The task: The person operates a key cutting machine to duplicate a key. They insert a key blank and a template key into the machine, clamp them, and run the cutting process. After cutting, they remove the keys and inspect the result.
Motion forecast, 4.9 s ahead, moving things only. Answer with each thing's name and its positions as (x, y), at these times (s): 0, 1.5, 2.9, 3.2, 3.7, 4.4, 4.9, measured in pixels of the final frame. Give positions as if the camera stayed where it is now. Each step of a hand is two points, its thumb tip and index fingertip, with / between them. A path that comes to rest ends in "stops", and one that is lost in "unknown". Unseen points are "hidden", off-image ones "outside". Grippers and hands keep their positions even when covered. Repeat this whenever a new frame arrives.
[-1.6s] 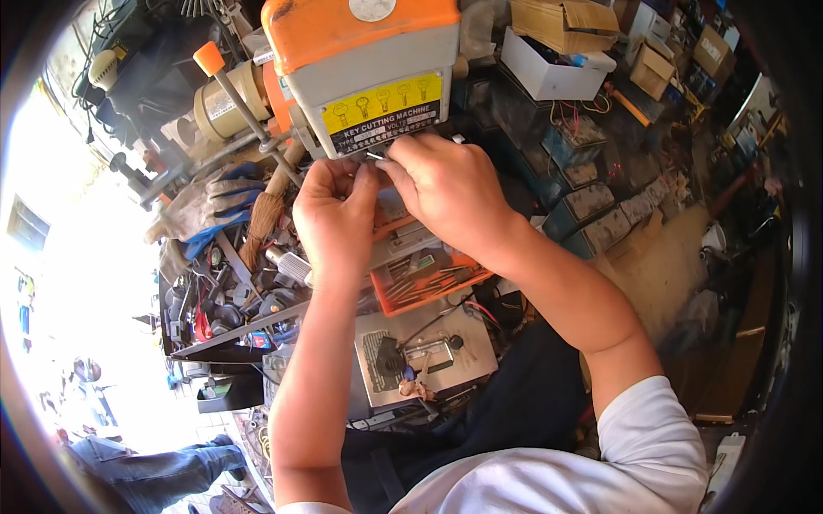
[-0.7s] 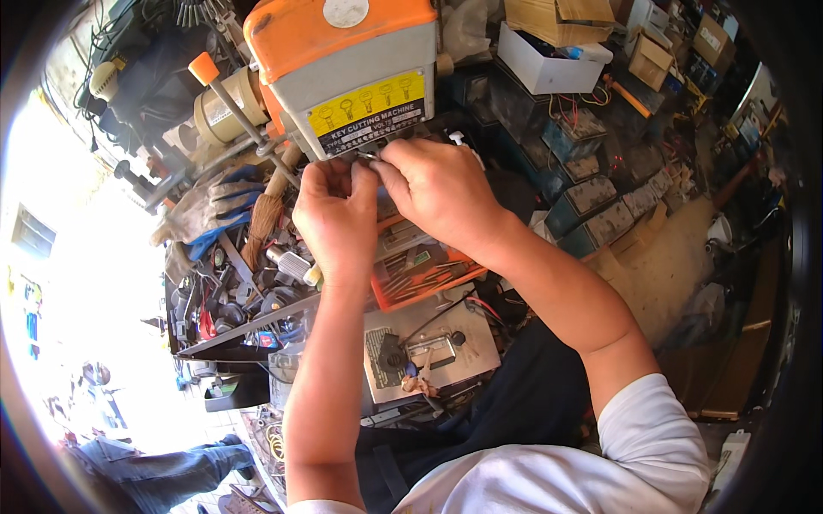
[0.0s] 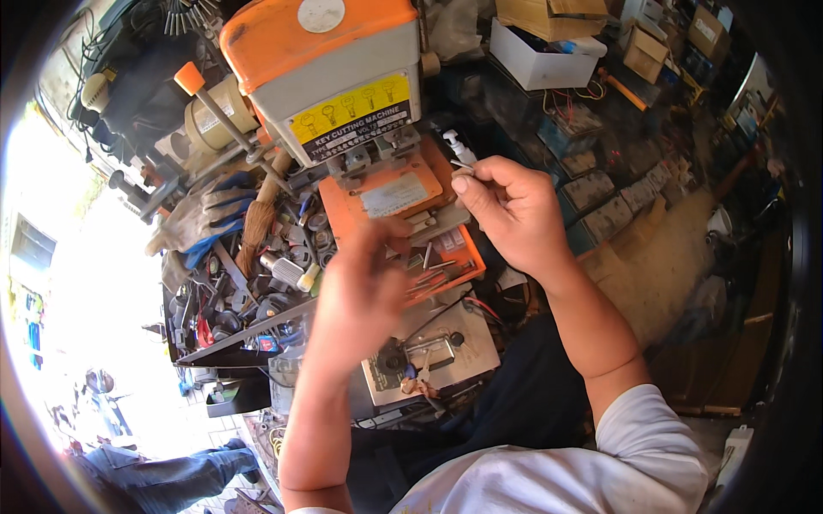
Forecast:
silver L-shaped hex key: (463, 167) (445, 194) (370, 162) (372, 166) stops
left hand: (392, 273)/(404, 236) (353, 167)/(316, 153) (354, 172)/(321, 148) (358, 174)/(323, 144) (348, 169)/(311, 149) (351, 173)/(315, 150) (343, 174)/(317, 150)
right hand: (455, 183)/(458, 189) (436, 216)/(440, 213) (380, 181)/(376, 158) (386, 190)/(379, 156) (400, 199)/(383, 160) (409, 195)/(394, 162) (389, 186)/(399, 171)

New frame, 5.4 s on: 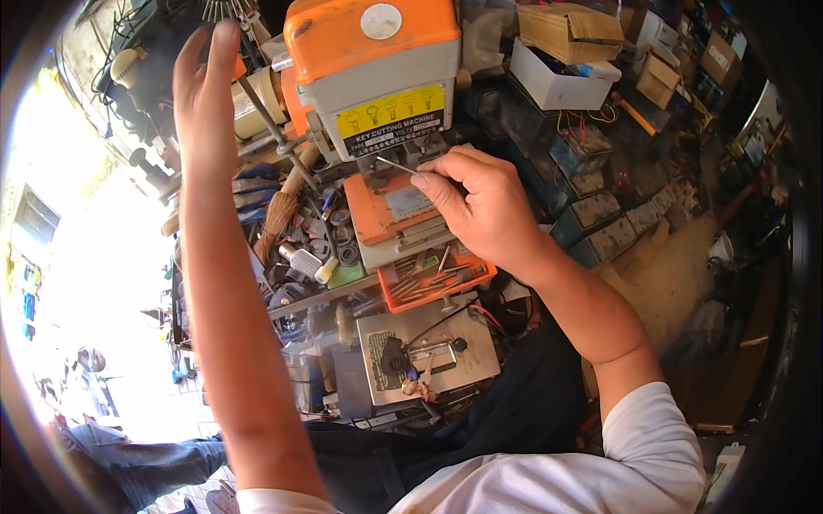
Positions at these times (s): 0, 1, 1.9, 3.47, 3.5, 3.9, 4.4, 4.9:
silver L-shaped hex key: (403, 168) (467, 155) (446, 161) (447, 172) (448, 171) (443, 172) stops
left hand: (219, 31)/(213, 36) (270, 13)/(287, 10) (283, 12)/(295, 14) (425, 186)/(425, 160) (431, 184)/(430, 158) (431, 182)/(431, 157) (437, 197)/(496, 195) (427, 190)/(477, 178)
right hand: (415, 180)/(425, 178) (483, 180)/(502, 191) (455, 178)/(475, 198) (473, 174)/(464, 123) (470, 173)/(460, 123) (461, 174)/(452, 127) (514, 44)/(503, 35) outside

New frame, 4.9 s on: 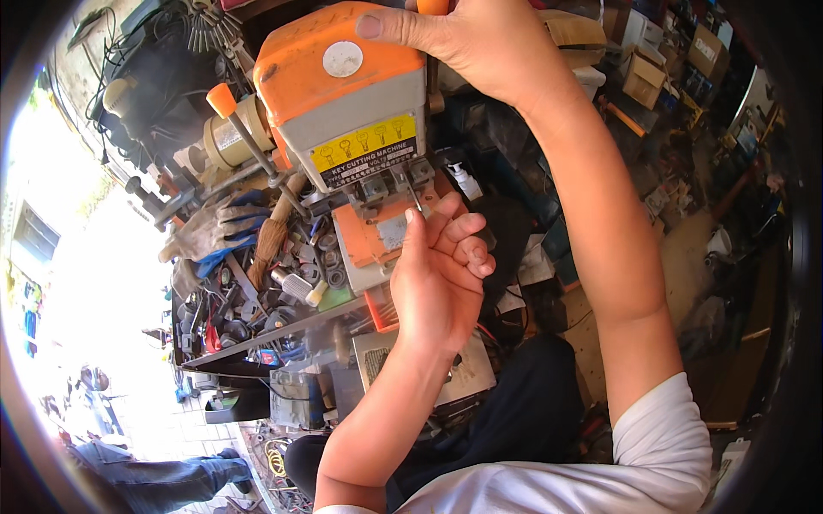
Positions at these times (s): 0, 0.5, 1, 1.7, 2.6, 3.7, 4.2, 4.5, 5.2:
silver L-shaped hex key: (415, 195) (409, 186) (410, 183) (410, 186) (441, 172) (431, 167) (436, 177) (438, 178) (441, 191)
left hand: (403, 215)/(452, 200) (417, 220)/(408, 234) (426, 222)/(403, 237) (439, 191)/(449, 207) (414, 190)/(430, 190) (413, 176)/(426, 175) (409, 175)/(431, 190) (415, 179)/(430, 187) (428, 213)/(442, 213)
right hand: (352, 25)/outside (354, 26)/(416, 0) (357, 27)/(413, 1) (355, 25)/outside (458, 155)/(450, 157) (451, 151)/(455, 141) (453, 174)/(453, 161) (455, 179)/(453, 162) (441, 166)/(435, 188)

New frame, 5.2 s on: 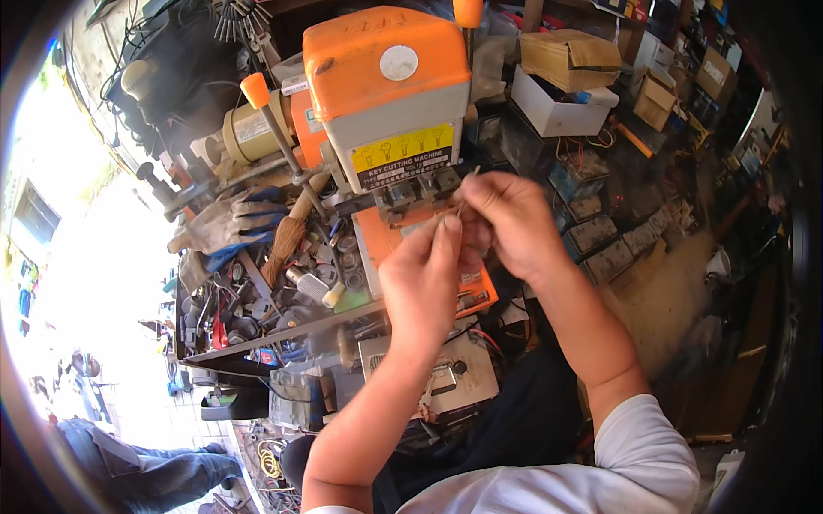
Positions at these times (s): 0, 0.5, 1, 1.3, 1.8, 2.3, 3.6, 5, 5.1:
silver L-shaped hex key: (464, 199) (415, 207) (405, 204) (402, 198) (334, 205) (330, 214) (341, 210) (375, 211) (376, 209)
left hand: (452, 220)/(463, 221) (442, 256)/(428, 247) (437, 243)/(423, 238) (448, 230)/(430, 220) (315, 207)/(329, 212) (286, 196)/(337, 208) (306, 218)/(325, 241) (343, 200)/(356, 215) (345, 196)/(358, 213)
right hand: (465, 175)/(458, 196) (409, 223)/(404, 231) (402, 212)/(400, 217) (408, 193)/(404, 208) (470, 124)/(462, 129) (411, 26)/outside (426, 41)/outside (386, 219)/(390, 204) (389, 219)/(391, 203)

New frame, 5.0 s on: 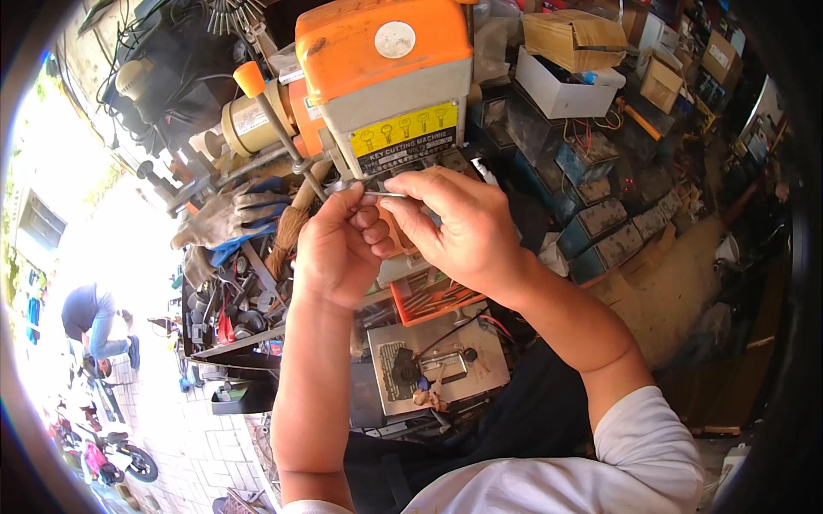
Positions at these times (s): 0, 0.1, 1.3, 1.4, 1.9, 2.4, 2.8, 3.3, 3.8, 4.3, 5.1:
silver L-shaped hex key: (383, 194) (384, 193) (415, 188) (415, 190) (386, 205) (384, 203) (394, 222) (472, 172) (468, 156) (471, 160) (469, 169)
left hand: (350, 184)/(363, 200) (352, 180)/(366, 197) (417, 178)/(409, 185) (414, 181)/(403, 186) (397, 200)/(397, 202) (398, 201)/(395, 207) (359, 186)/(386, 201) (446, 171)/(462, 173) (435, 164)/(452, 164) (444, 161)/(462, 167) (468, 155)/(482, 178)
right hand: (394, 202)/(398, 186) (398, 202)/(399, 185) (452, 219)/(427, 195) (450, 222)/(424, 199) (430, 250)/(409, 215) (419, 256)/(410, 220) (408, 235)/(415, 232) (498, 158)/(494, 168) (485, 140)/(482, 153) (496, 167)/(492, 144) (493, 175)/(493, 160)

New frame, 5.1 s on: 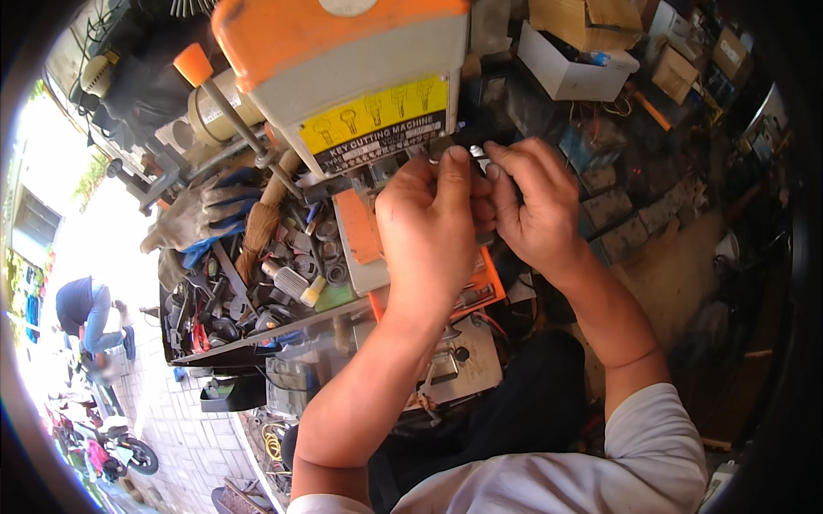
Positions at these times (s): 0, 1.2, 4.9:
orange plastic tool drawer: (473, 285) (432, 276) hidden
bunch of keys with tan tag: (422, 400) (422, 400) (432, 377)
left hand: (458, 144)/(476, 172) (380, 304)/(352, 259) (435, 375)/(439, 374)
right hand: (489, 168)/(489, 150) (474, 270)/(491, 218) (434, 381)/(430, 355)

